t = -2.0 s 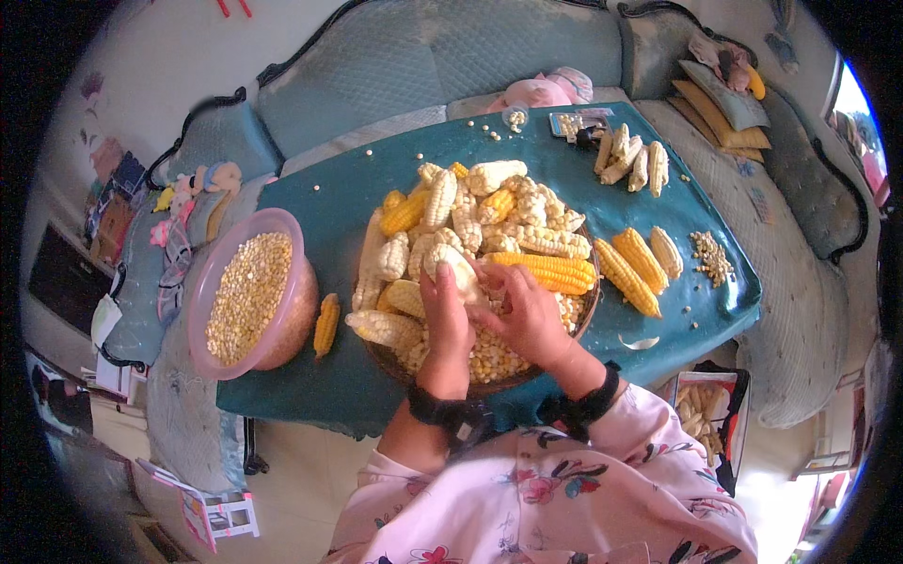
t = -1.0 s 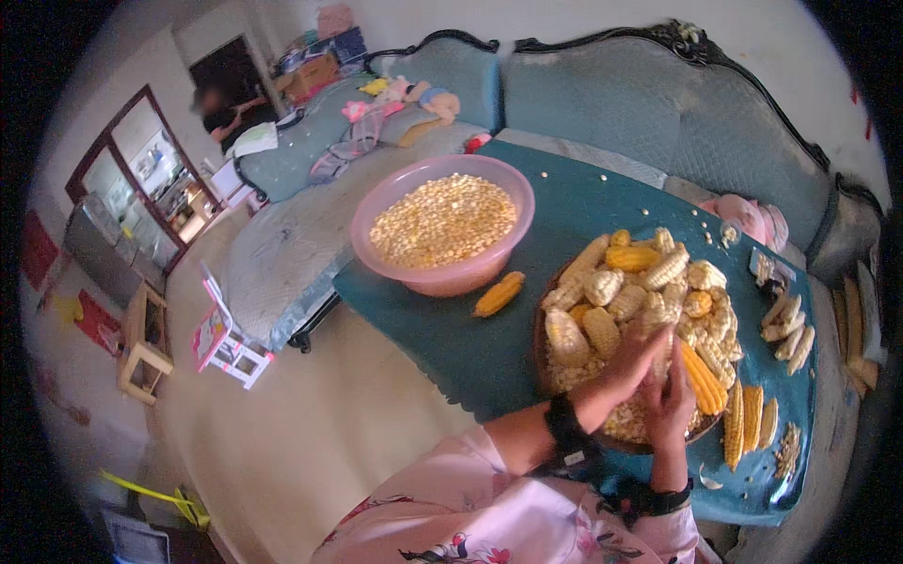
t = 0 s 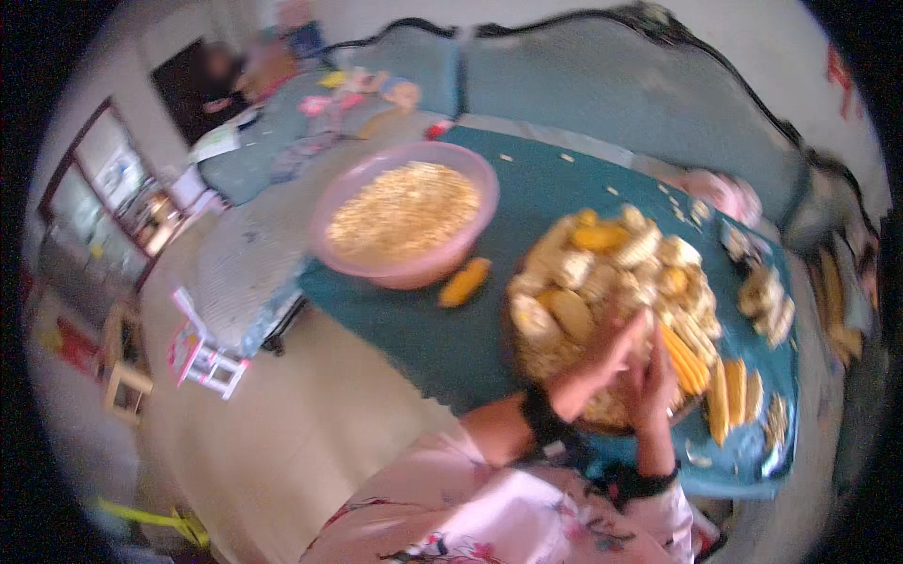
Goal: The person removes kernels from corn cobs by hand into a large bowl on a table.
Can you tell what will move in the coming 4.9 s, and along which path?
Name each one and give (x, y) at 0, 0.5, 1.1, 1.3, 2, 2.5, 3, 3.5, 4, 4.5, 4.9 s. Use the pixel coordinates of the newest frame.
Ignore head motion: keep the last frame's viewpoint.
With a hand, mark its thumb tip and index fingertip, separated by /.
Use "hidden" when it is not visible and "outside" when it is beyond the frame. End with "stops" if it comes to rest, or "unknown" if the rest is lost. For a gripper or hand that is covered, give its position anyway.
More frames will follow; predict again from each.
white corn cob: (638, 336) (626, 326) (629, 322) (635, 323) (626, 320) (640, 323) (647, 301) (619, 308) (632, 316) stops
left hand: (641, 309)/(635, 299) (611, 296)/(630, 285) (619, 298)/(636, 284) (619, 300)/(631, 282) (637, 307)/(625, 287) (642, 312)/(644, 292) (642, 320)/(637, 284) (599, 303)/(612, 286) (626, 336)/(623, 301) (618, 328)/(620, 297) (620, 338)/(619, 301)
right hand: (631, 359)/(656, 321) (623, 363)/(652, 315) (626, 356)/(657, 314) (625, 359)/(650, 323) (631, 358)/(649, 322) (648, 354)/(673, 320) (662, 328)/(664, 310) (634, 308)/(628, 310) (656, 309)/(636, 309) (652, 313)/(635, 313) (650, 311)/(632, 300)

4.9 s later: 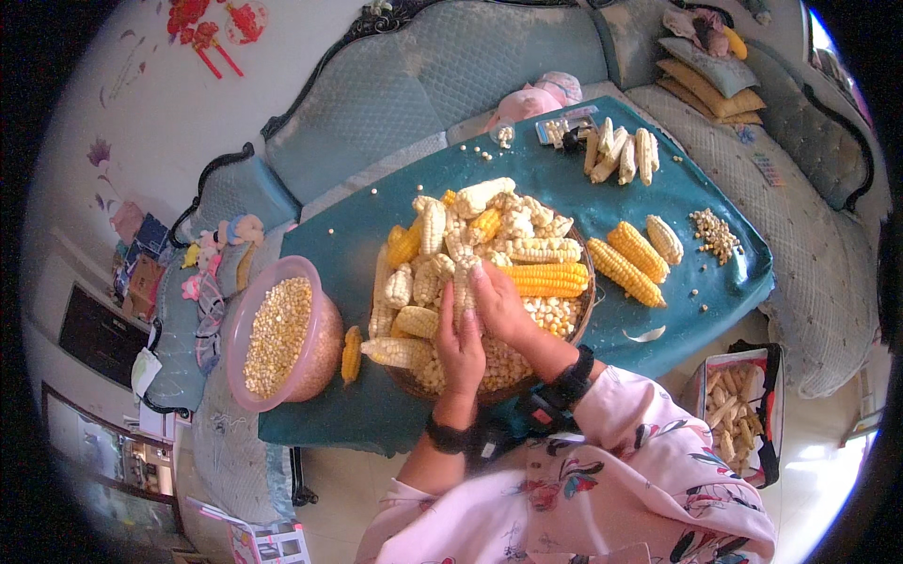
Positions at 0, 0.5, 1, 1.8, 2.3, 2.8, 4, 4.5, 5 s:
white corn cob: (466, 286) (463, 290) (452, 290) (451, 277) (459, 278) (453, 280) (448, 274) (439, 273) (467, 269)
left hand: (467, 309)/(450, 281) (459, 305)/(450, 277) (440, 306)/(440, 279) (426, 288)/(443, 268) (449, 297)/(441, 271) (435, 291)/(439, 263) (435, 294)/(440, 275) (449, 290)/(424, 270) (481, 294)/(454, 281)
right hand: (472, 270)/(461, 270) (485, 266)/(473, 277) (454, 294)/(459, 287) (452, 301)/(465, 291) (459, 291)/(455, 276) (466, 284)/(466, 282) (458, 294)/(463, 285) (466, 289)/(464, 278) (471, 277)/(468, 265)

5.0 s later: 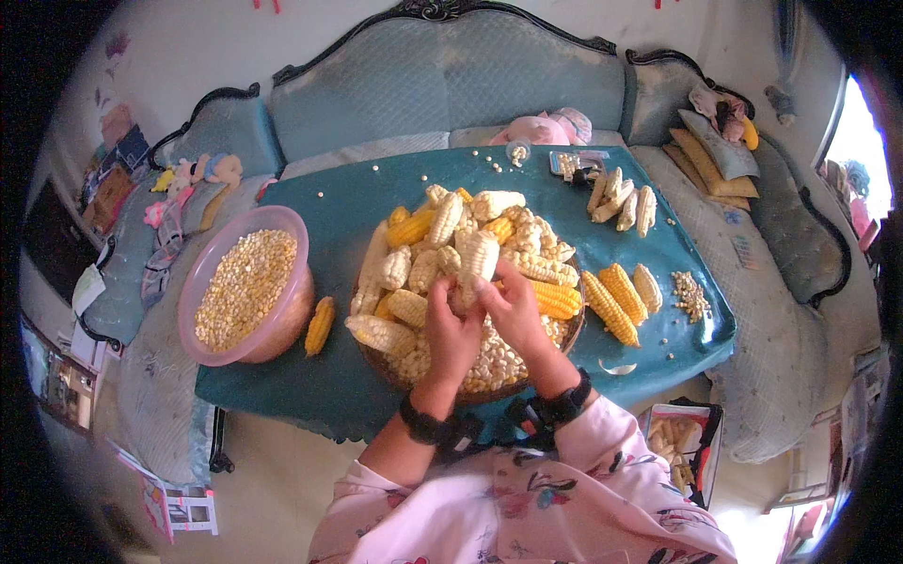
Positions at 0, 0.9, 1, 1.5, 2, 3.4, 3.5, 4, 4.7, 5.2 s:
white corn cob: (474, 268) (497, 292) (496, 294) (499, 290) (488, 293) (508, 283) (512, 266) (472, 253) (479, 253) (469, 253)
left hand: (481, 295)/(456, 276) (509, 278)/(501, 268) (505, 278)/(501, 268) (493, 276)/(497, 267) (471, 266)/(481, 272) (463, 271)/(465, 254) (467, 275)/(471, 256) (458, 267)/(471, 261) (449, 263)/(476, 261) (451, 270)/(468, 281)
right hand: (480, 276)/(476, 264) (512, 281)/(497, 260) (511, 279)/(496, 260) (514, 272)/(497, 258) (495, 289)/(495, 259) (524, 271)/(511, 258) (526, 257)/(518, 250) (492, 249)/(495, 255) (473, 264)/(481, 276) (490, 252)/(478, 269)

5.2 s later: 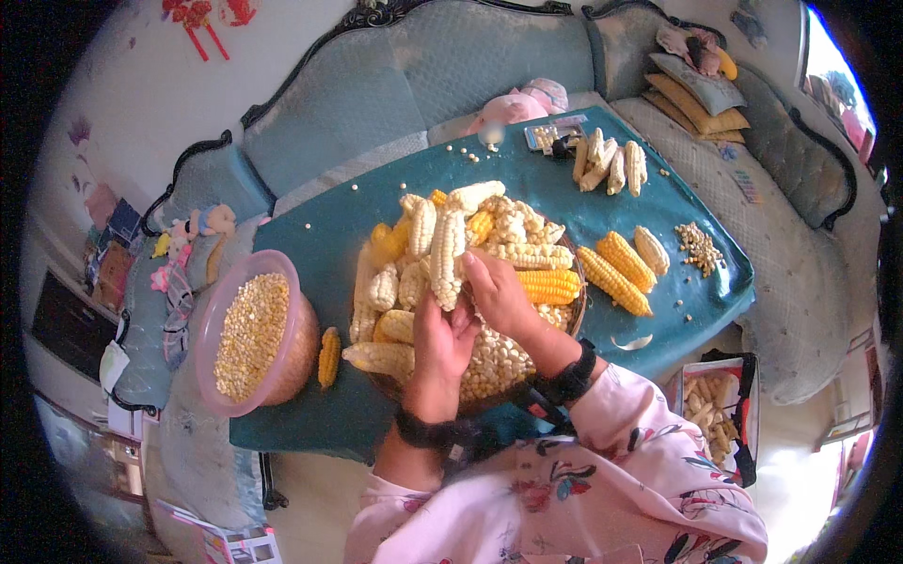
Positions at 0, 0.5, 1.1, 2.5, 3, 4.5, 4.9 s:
white corn cob: (447, 259) (441, 278) (432, 290) (424, 287) (428, 265) (419, 261) (418, 261)
left hand: (433, 281)/(452, 288) (428, 300)/(448, 296) (421, 316)/(428, 297) (409, 311)/(425, 288) (411, 289)/(433, 282) (408, 288)/(424, 272) (404, 285)/(418, 272)
right hand: (467, 254)/(462, 273) (454, 247)/(441, 264) (447, 246)/(422, 266) (424, 286)/(419, 279) (437, 272)/(435, 261) (434, 282)/(430, 263) (433, 282)/(422, 268)

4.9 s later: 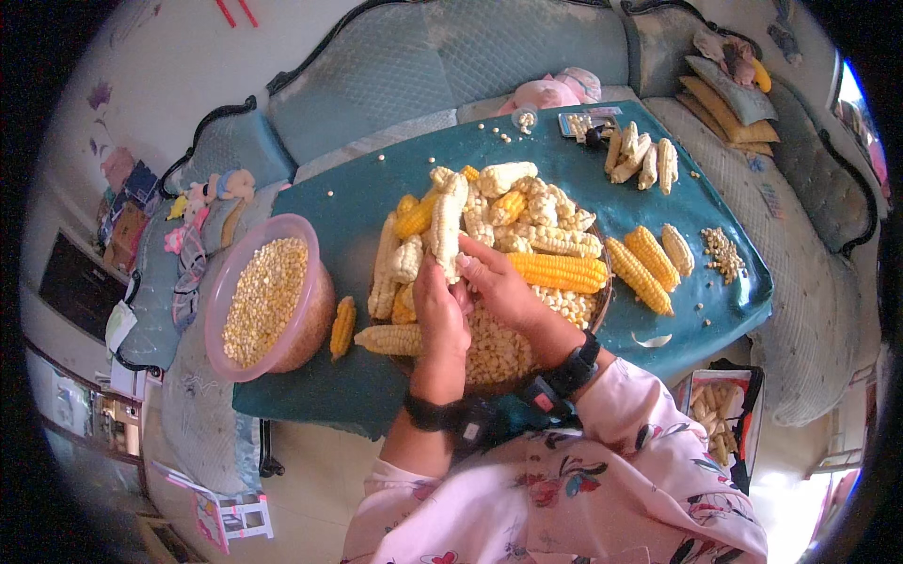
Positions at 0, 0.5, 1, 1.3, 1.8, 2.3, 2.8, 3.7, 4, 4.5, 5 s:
white corn cob: (446, 235) (463, 245) (456, 252) (463, 257) (455, 271) (461, 273) (465, 274) (457, 265) (456, 264) (444, 252) (429, 245)
left hand: (429, 258)/(444, 247) (450, 269)/(451, 251) (446, 274)/(451, 256) (461, 290)/(448, 259) (445, 295)/(444, 268) (456, 307)/(448, 276) (460, 307)/(454, 276) (450, 290)/(443, 264) (441, 287)/(443, 263) (437, 275)/(433, 250) (429, 269)/(419, 246)
right hand: (460, 258)/(448, 243) (461, 253)/(452, 263) (477, 248)/(464, 264) (467, 244)/(456, 253) (482, 238)/(464, 255) (481, 237)/(464, 248) (468, 248)/(465, 251) (457, 256)/(453, 262) (463, 255)/(457, 258) (468, 254)/(451, 252) (460, 263)/(454, 251)

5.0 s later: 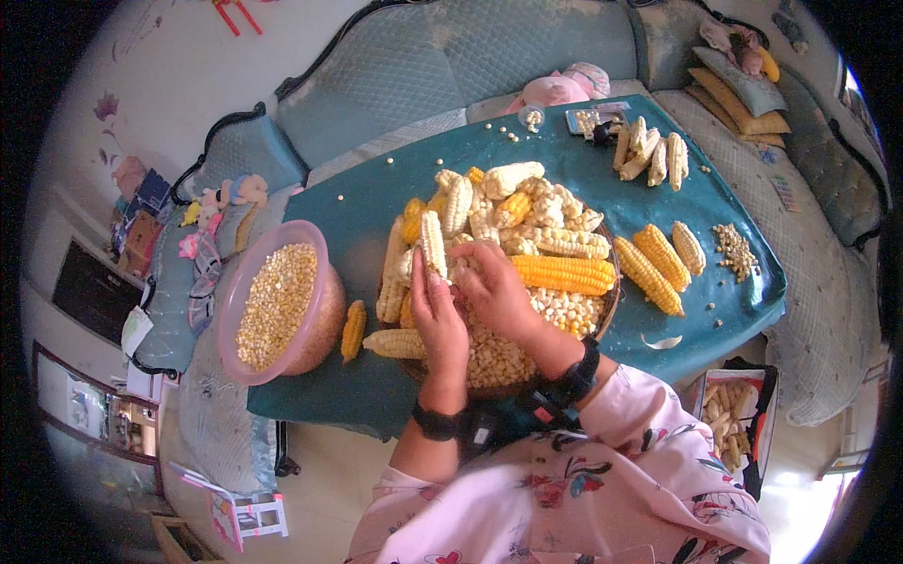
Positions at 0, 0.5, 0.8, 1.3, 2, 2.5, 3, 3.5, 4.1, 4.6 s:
white corn cob: (435, 250) (437, 252) (440, 250) (430, 261) (442, 262) (465, 266) (458, 270) (474, 280) (534, 268) (756, 341)
left hand: (434, 274)/(425, 250) (434, 282)/(421, 250) (434, 284)/(423, 251) (412, 280)/(434, 274) (418, 285)/(442, 297) (448, 295)/(448, 267) (443, 296)/(445, 266) (446, 295)/(467, 272) (487, 293)/(479, 262) (474, 299)/(475, 272)
right hand: (466, 267)/(460, 255) (456, 273)/(456, 272) (454, 273)/(450, 280) (459, 277)/(453, 269) (477, 285)/(471, 267) (468, 293)/(471, 306) (476, 300)/(481, 300) (494, 278)/(493, 282) (559, 259)/(553, 259) (777, 328)/(766, 331)

